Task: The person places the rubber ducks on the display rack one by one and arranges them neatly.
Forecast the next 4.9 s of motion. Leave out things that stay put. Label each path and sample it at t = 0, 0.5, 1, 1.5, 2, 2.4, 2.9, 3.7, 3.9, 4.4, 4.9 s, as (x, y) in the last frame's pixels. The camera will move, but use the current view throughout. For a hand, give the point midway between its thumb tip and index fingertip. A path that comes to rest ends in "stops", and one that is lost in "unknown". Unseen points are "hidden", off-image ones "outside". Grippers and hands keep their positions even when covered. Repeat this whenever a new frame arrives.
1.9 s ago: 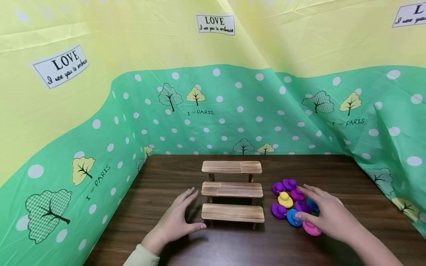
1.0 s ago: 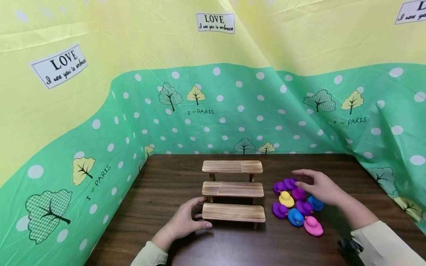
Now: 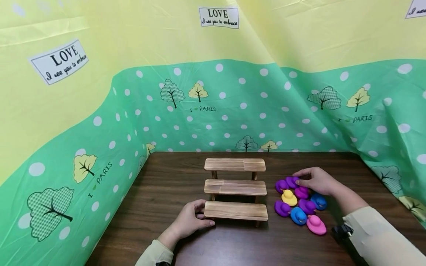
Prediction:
purple rubber duck: (292, 182) (293, 180) (288, 170) (278, 163) (262, 158) (249, 159) (233, 162) (217, 162) stops
right hand: (302, 182) (302, 178) (295, 168) (284, 160) (268, 156) (254, 156) (237, 159) (220, 159) (219, 159) (220, 160) (232, 159)

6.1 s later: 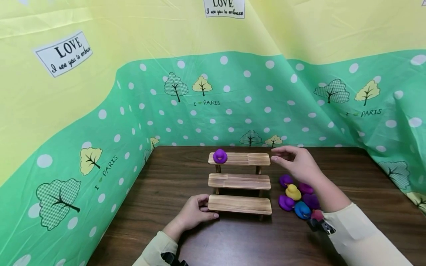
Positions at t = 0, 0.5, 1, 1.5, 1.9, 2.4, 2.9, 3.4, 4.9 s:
purple rubber duck: (286, 181) (286, 181) (285, 182) (285, 182) (285, 182) (284, 179) (284, 176) (285, 171) (273, 154)
right hand: (279, 156) (290, 168) (291, 176) (292, 181) (292, 181) (290, 179) (290, 174) (291, 168) (281, 151)

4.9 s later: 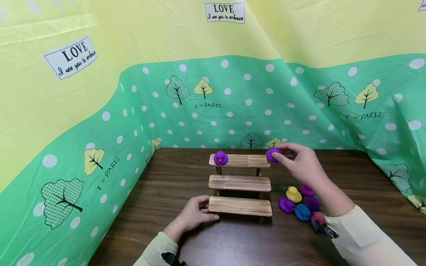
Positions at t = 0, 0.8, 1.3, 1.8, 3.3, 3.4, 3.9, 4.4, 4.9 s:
purple rubber duck: (273, 155) (254, 156) (245, 158) (239, 157) stops
right hand: (281, 152) (261, 153) (251, 154) (246, 154) (248, 154) (251, 154) (272, 154) (297, 159) (321, 175)

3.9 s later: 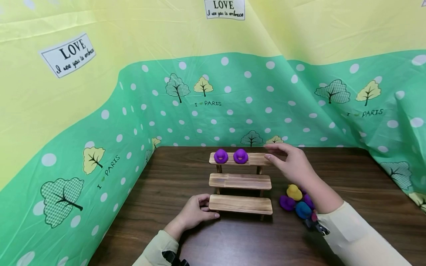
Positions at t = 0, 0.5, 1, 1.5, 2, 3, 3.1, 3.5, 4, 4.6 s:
blue rubber duck: (325, 196) (325, 196) (325, 196) (325, 196) (324, 198) (324, 198) (324, 198) (324, 198) (325, 190) (315, 185)
right hand: (273, 152) (298, 158) (322, 174) (332, 191) (332, 197) (332, 197) unknown

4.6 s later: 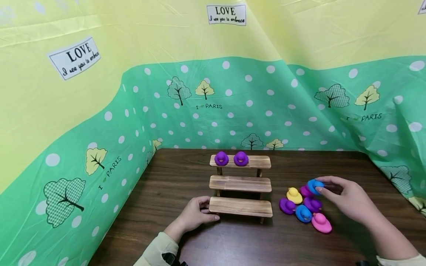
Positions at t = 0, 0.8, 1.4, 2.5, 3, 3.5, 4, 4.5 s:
blue rubber duck: (315, 187) (296, 175) (285, 164) (265, 159) stops
right hand: (323, 185) (305, 174) (294, 163) (273, 157) (270, 158) (269, 158) (280, 158) (306, 173)

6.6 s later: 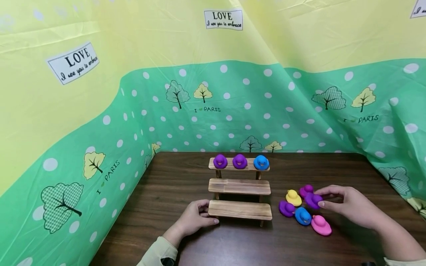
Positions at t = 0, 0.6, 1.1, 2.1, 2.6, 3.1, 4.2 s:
purple rubber duck: (313, 201) (304, 194) (288, 190) (248, 190) (230, 187) (220, 186) (220, 185)
right hand: (324, 201) (313, 194) (296, 189) (256, 189) (238, 185) (226, 184) (225, 186)

